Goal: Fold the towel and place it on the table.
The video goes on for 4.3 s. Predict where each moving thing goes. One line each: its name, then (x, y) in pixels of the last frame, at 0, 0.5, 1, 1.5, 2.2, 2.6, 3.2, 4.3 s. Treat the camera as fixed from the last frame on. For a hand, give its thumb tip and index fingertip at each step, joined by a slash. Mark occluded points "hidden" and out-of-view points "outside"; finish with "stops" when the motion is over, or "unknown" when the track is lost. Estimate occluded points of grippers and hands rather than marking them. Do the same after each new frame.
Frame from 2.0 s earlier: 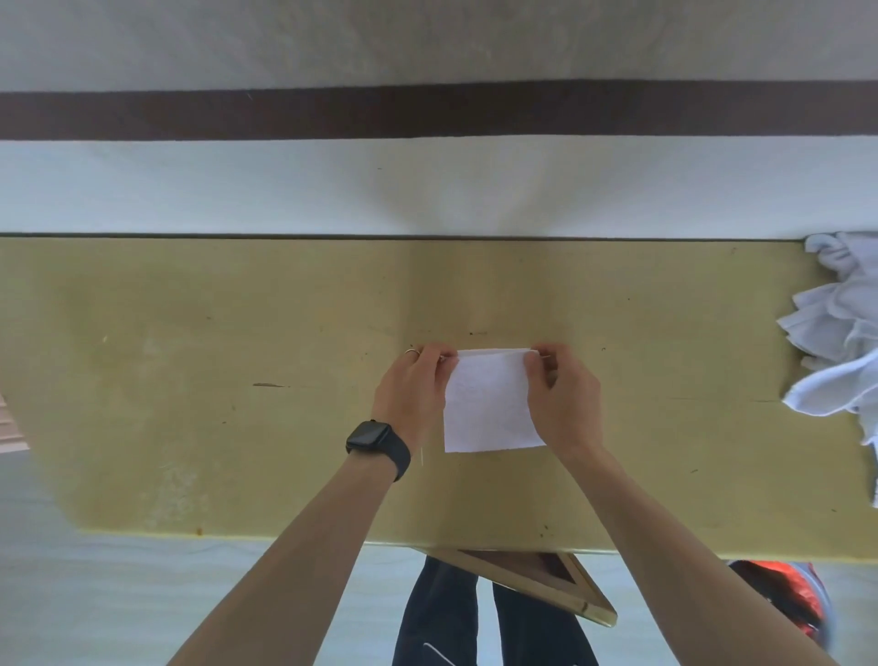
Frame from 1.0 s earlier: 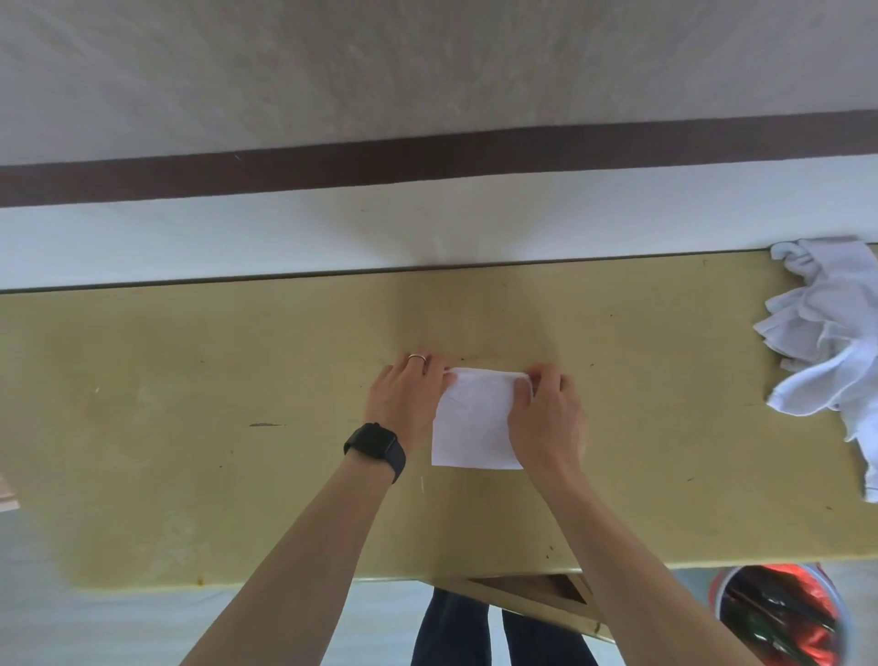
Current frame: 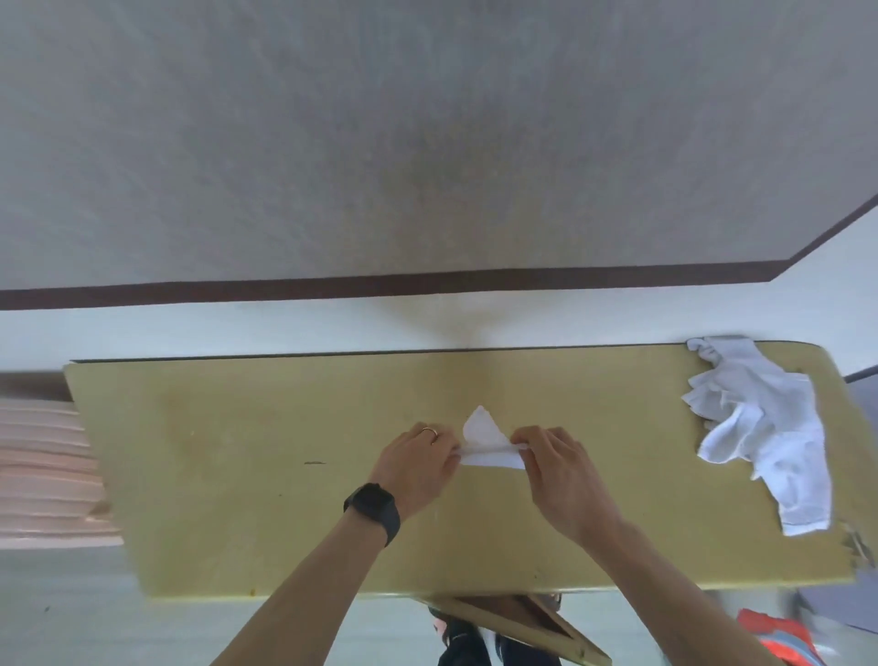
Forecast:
small white towel: (488, 445) (597, 538) outside hidden hidden hidden hidden hidden
left hand: (455, 446)/(453, 441) (515, 466)/(508, 448) outside unknown
right hand: (528, 455)/(514, 448) (636, 468)/(600, 451) outside outside unknown

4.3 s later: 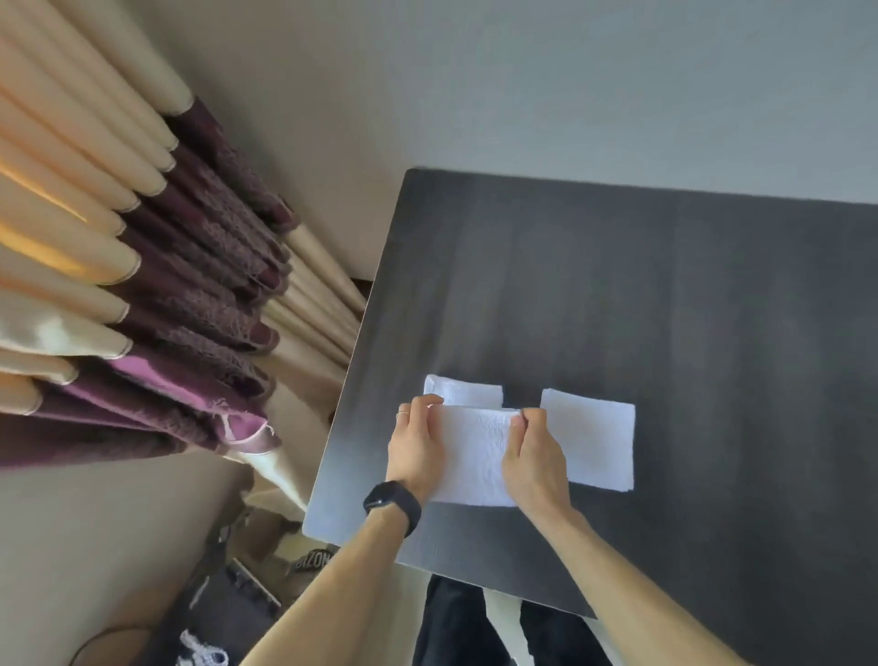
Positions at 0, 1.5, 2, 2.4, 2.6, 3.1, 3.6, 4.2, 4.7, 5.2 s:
small white towel: (475, 455) (463, 410) (609, 629) hidden hidden hidden hidden hidden hidden hidden
left hand: (428, 426)/(443, 402) (451, 418)/(440, 374) outside unknown
right hand: (519, 416)/(517, 423) (489, 409)/(504, 377) outside unknown

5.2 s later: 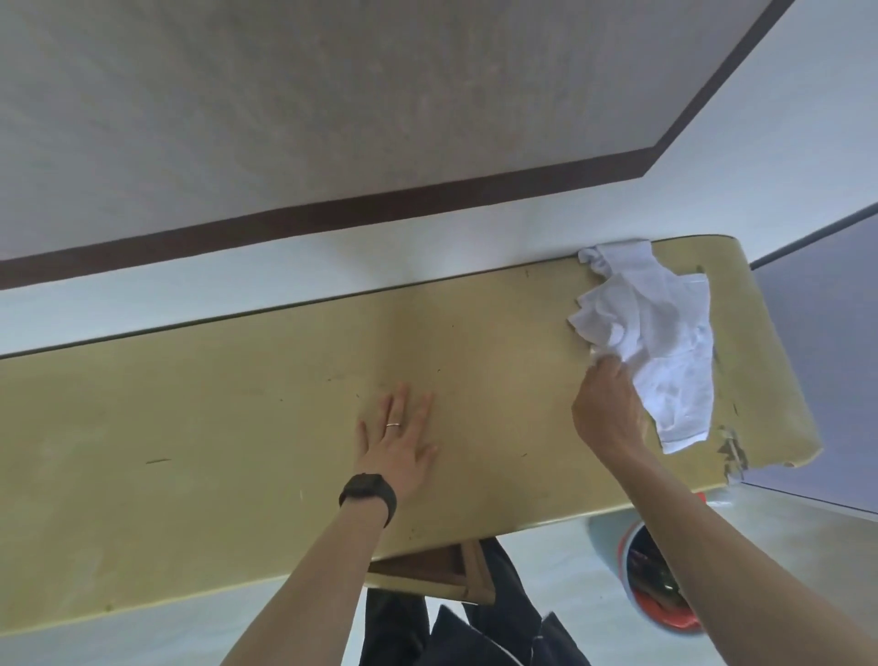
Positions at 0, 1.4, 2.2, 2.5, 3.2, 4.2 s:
small white towel: (613, 343) (271, 534) (267, 582) (253, 597) (223, 509) (294, 454)
left hand: (432, 439)/(425, 392) (242, 559)/(228, 517) (255, 498)/(271, 472) (195, 480)/(227, 438) (67, 428)/(93, 419) (204, 550)/(204, 550)
right hand: (602, 379)/(598, 375) (351, 502)/(341, 490) (258, 521)/(258, 498) (265, 529)/(269, 499) (339, 481)/(332, 464) (394, 511)/(390, 498)

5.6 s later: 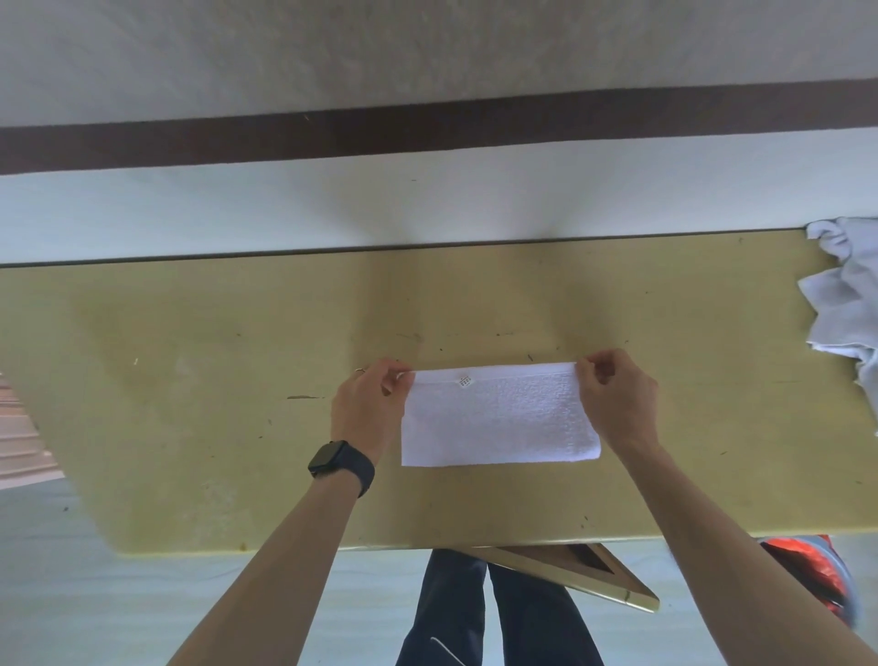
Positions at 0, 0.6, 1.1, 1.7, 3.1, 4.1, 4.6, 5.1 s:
small white towel: (498, 415) (487, 414) (471, 356) (484, 447) (473, 415) (473, 417) (461, 407) hidden
left hand: (406, 372)/(409, 371) (398, 389)/(391, 389) (430, 440)/(415, 439) (429, 527)/(449, 529) (438, 371)/(437, 367) (444, 399)/(403, 391) (427, 417)/(407, 424) unknown
right hand: (587, 361)/(585, 365) (524, 422)/(536, 407) (498, 433)/(495, 399) (537, 542)/(515, 535) (511, 366)/(518, 372) (498, 396)/(528, 394) (497, 403)/(501, 394) unknown

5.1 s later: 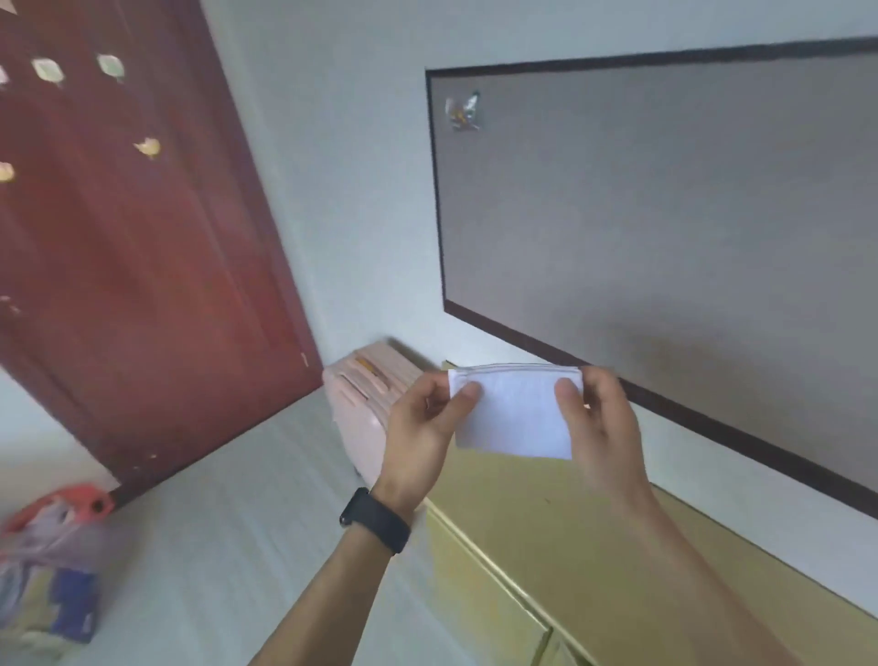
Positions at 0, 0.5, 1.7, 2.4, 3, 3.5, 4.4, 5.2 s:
small white towel: (514, 411) outside hidden hidden outside outside hidden hidden
left hand: (476, 386)/(457, 413) outside unknown
right hand: (562, 383)/(561, 394) outside unknown

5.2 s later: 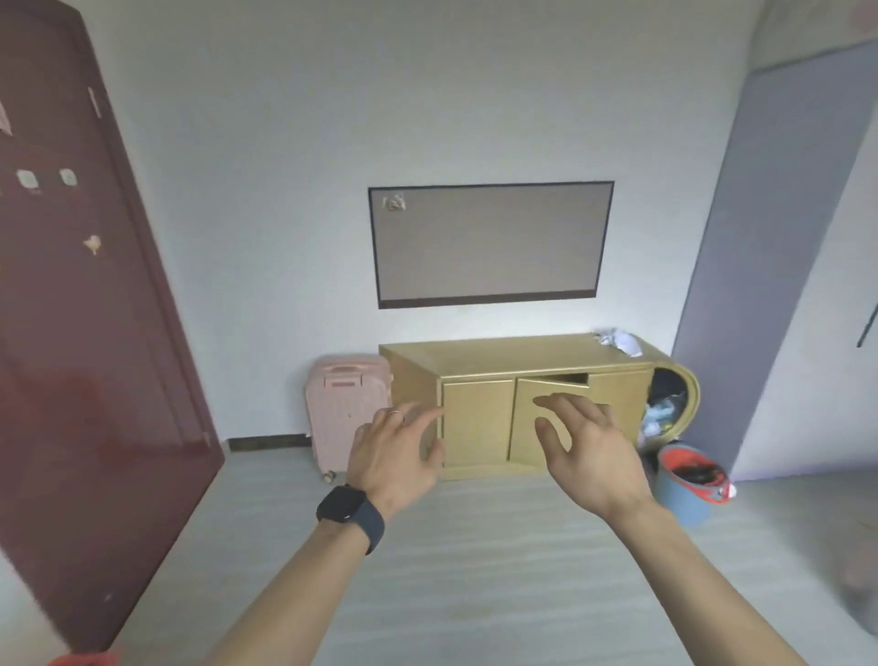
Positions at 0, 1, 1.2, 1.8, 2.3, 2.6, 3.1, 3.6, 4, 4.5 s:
small white towel: hidden (626, 345) (626, 345) (626, 345) (626, 345) (618, 328) (573, 310) (551, 326) (542, 317) (537, 322)
left hand: (438, 440)/(442, 408) (568, 300)/(570, 293) (571, 303)/(573, 298) (586, 336)/(586, 335) (585, 356)/(579, 351) (587, 349)/(579, 346) (571, 301)/(571, 303) (534, 320)/(532, 326) (520, 303)/(520, 305) (520, 319)/(519, 323)
right hand: (542, 423)/(534, 403) (618, 305)/(618, 300) (621, 310)/(622, 307) (628, 339)/(632, 349) (626, 352)/(632, 355) (617, 329)/(618, 332) (585, 293)/(582, 291) (568, 312)/(568, 317) (562, 303)/(564, 305) (562, 325)/(561, 323)

